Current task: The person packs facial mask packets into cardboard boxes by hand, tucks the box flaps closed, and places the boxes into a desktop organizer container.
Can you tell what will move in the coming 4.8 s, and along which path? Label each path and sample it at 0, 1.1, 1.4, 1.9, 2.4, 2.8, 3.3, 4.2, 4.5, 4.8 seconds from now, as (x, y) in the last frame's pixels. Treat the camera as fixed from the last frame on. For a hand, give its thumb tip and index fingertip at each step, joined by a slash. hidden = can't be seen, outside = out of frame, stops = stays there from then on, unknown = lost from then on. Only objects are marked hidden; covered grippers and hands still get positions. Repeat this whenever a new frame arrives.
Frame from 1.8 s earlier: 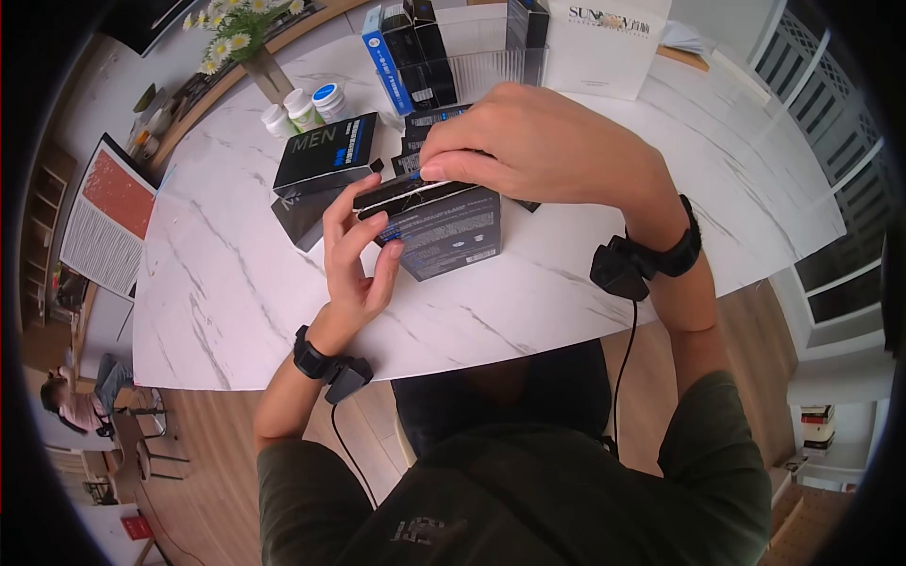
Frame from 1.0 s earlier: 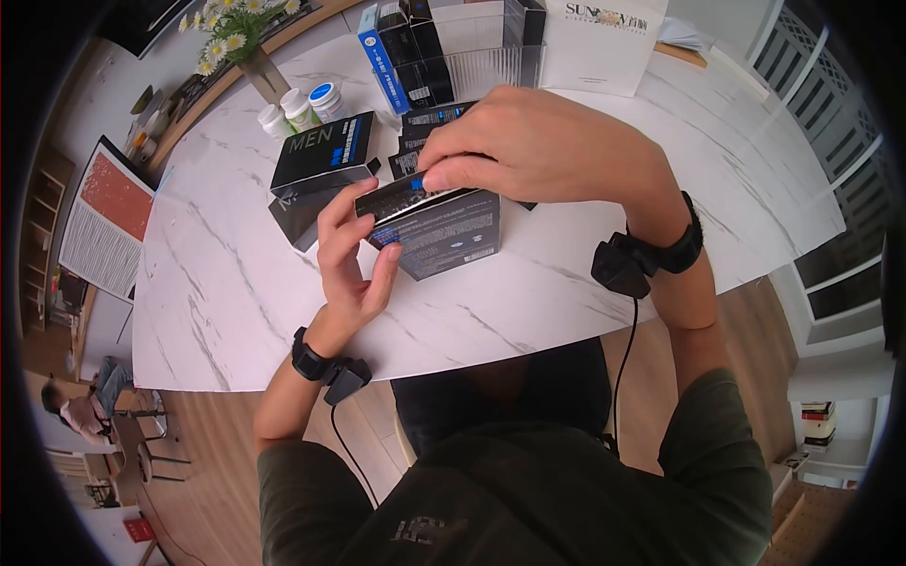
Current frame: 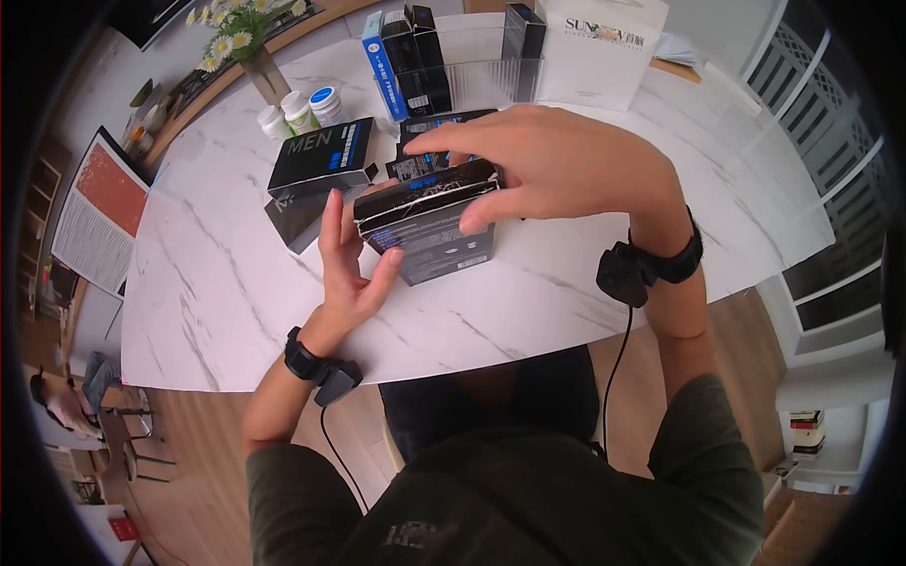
black facial mask packet: hidden hidden hidden hidden (392, 204) (406, 200) (493, 53) (473, 159) hidden hidden
left hand: (398, 252)/(335, 187) (399, 250)/(335, 186) (397, 251)/(336, 187) (398, 257)/(356, 199) (399, 255)/(345, 191) (400, 257)/(348, 188) (401, 253)/(351, 188) (396, 253)/(351, 193) (395, 251)/(348, 196) (393, 246)/(368, 207)
right hand: (464, 221)/(433, 159) (457, 181)/(438, 160) (453, 174)/(450, 168) (444, 161)/(445, 154) (447, 200)/(442, 179) (442, 172)/(447, 161) outside (460, 193)/(447, 166) (451, 184)/(456, 167) (451, 180)/(461, 168)

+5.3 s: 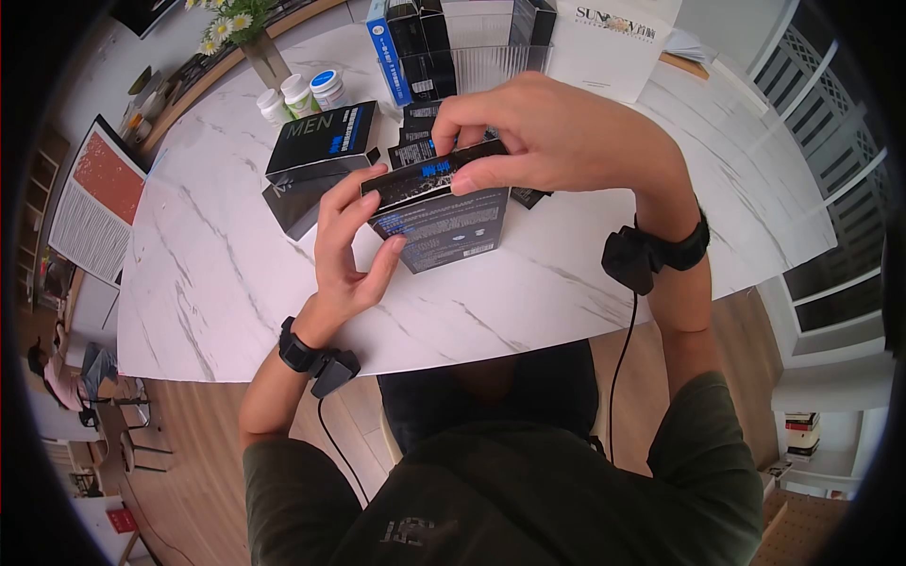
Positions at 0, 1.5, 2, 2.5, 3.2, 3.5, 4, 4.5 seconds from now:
black cardboard mask box: (444, 219) (417, 227) (397, 226) (353, 250) (361, 247) (372, 250) outside (466, 7)
left hand: (396, 235)/(375, 196) (399, 243)/(349, 175) (406, 239)/(335, 154) (417, 250)/(363, 157) (430, 251)/(392, 165) (433, 256)/(416, 185) (433, 257)/(425, 187) (431, 255)/(426, 191)
right hand: (464, 183)/(470, 157) (447, 238)/(369, 143) (461, 222)/(371, 132) (430, 260)/(337, 189) (448, 221)/(352, 161) (480, 215)/(390, 147) outside outside

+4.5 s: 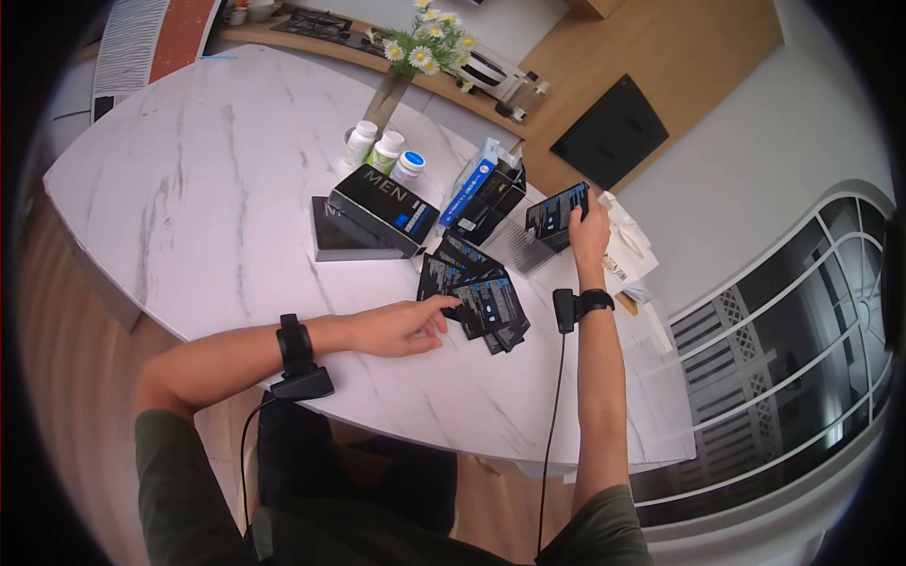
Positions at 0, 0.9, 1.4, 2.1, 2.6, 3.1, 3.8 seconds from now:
black cardboard mask box: (556, 214) (492, 212) (493, 211) (499, 210) (499, 210) (499, 210) hidden
black MEN mask box: (382, 208) (382, 208) (382, 208) (382, 208) (385, 200) (395, 201) (501, 320)
left hand: (434, 345)/(456, 303) (432, 347)/(457, 309) (432, 348)/(456, 312) (432, 347)/(455, 318) (433, 347)/(445, 337) (434, 346)/(442, 338) (410, 332)/(449, 292)
right hand: (581, 206)/(594, 188) (511, 187)/(530, 168) (494, 213)/(530, 181) (506, 213)/(539, 188) (414, 240)/(433, 208) (438, 226)/(437, 218) (574, 309)/(573, 292)

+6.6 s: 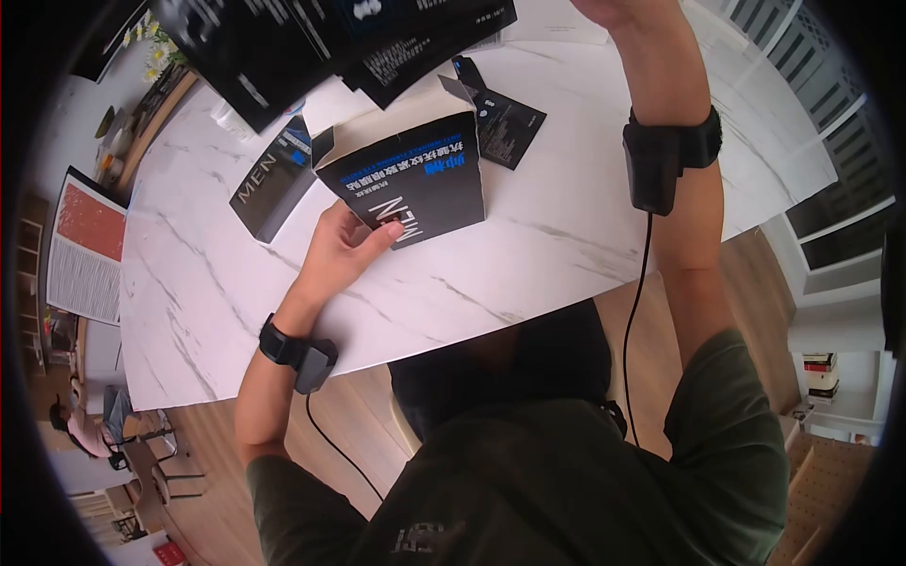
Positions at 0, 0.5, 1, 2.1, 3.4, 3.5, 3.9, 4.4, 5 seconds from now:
black MEN mask box: (408, 181) (408, 184) (414, 191) (417, 201) (395, 195) (394, 202) (405, 206) (407, 204) (412, 207)
bunch of black facial mask packets: (333, 35) (396, 51) (437, 57) (379, 73) (413, 72) (413, 66) (425, 44) (426, 29) (457, 56)
left hand: (397, 229)/(394, 202) (397, 229)/(394, 201) (392, 226)/(386, 192) (377, 213)/(362, 167) (375, 218)/(352, 166) (373, 222)/(352, 170) (364, 229)/(362, 177) (362, 222)/(366, 174) (368, 224)/(370, 176)

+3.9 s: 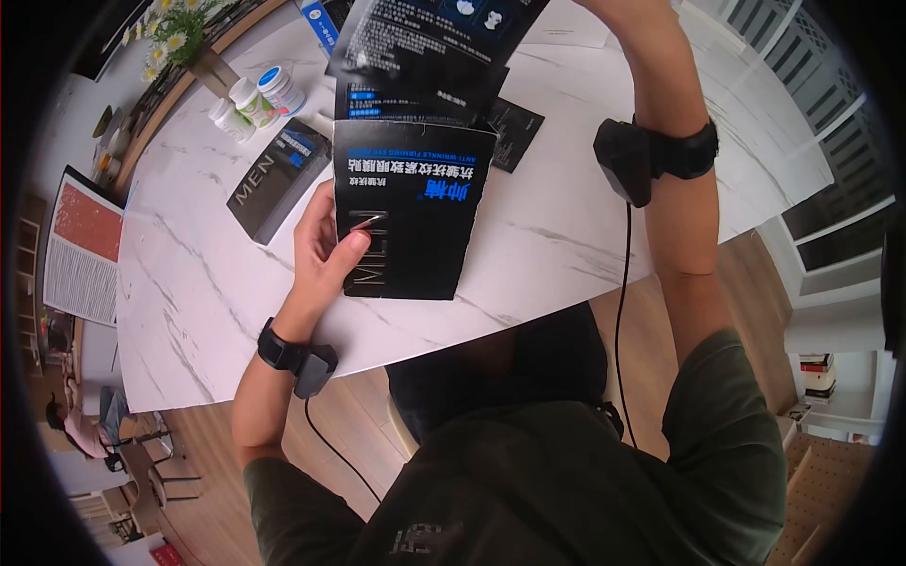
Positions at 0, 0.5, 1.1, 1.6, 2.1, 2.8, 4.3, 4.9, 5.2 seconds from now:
black MEN mask box: (406, 209) (409, 208) (414, 211) (404, 189) (399, 177) (403, 182) (418, 197) (424, 202) (423, 193)
bunch of black facial mask packets: (432, 45) (433, 31) (464, 59) (408, 45) (378, 32) (402, 44) (443, 76) (436, 86) (406, 98)
left hand: (366, 232)/(363, 180) (363, 225)/(367, 177) (369, 227)/(371, 179) (364, 222)/(345, 165) (365, 219)/(343, 163) (369, 219)/(350, 163) (381, 229)/(364, 173) (386, 237)/(358, 171) (386, 235)/(359, 169)

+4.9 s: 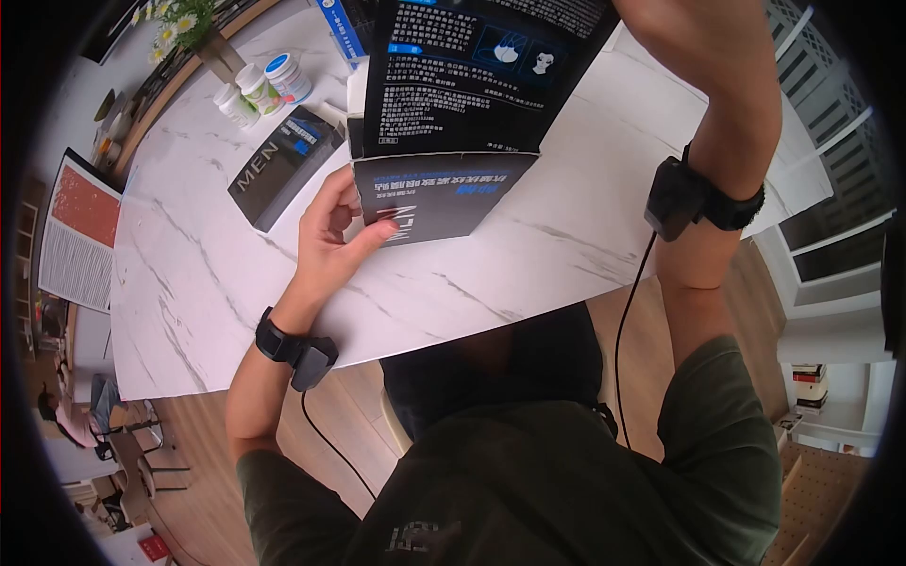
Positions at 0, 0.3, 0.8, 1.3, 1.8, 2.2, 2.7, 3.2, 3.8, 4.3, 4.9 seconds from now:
black MEN mask box: (435, 195) (433, 186) (435, 181) (440, 180) (452, 173) (479, 171) (479, 174) (475, 177) (474, 177) (471, 180) (471, 184)
bunch of black facial mask packets: (471, 74) (445, 82) (404, 95) (386, 117) hidden hidden hidden hidden hidden hidden hidden
left hand: (394, 228)/(369, 160) (394, 227)/(369, 158) (399, 222)/(376, 153) (403, 225)/(382, 153) (416, 224)/(403, 169) (449, 234)/(447, 191) (441, 247)/(438, 208) (437, 242)/(435, 211) stops
right hand: outside (457, 15)/outside (420, 61)/(374, 24) (408, 103)/(381, 79) outside (486, 77)/(477, 57) (489, 84)/(480, 59) outside (451, 6)/outside outside (505, 13)/(503, 3)

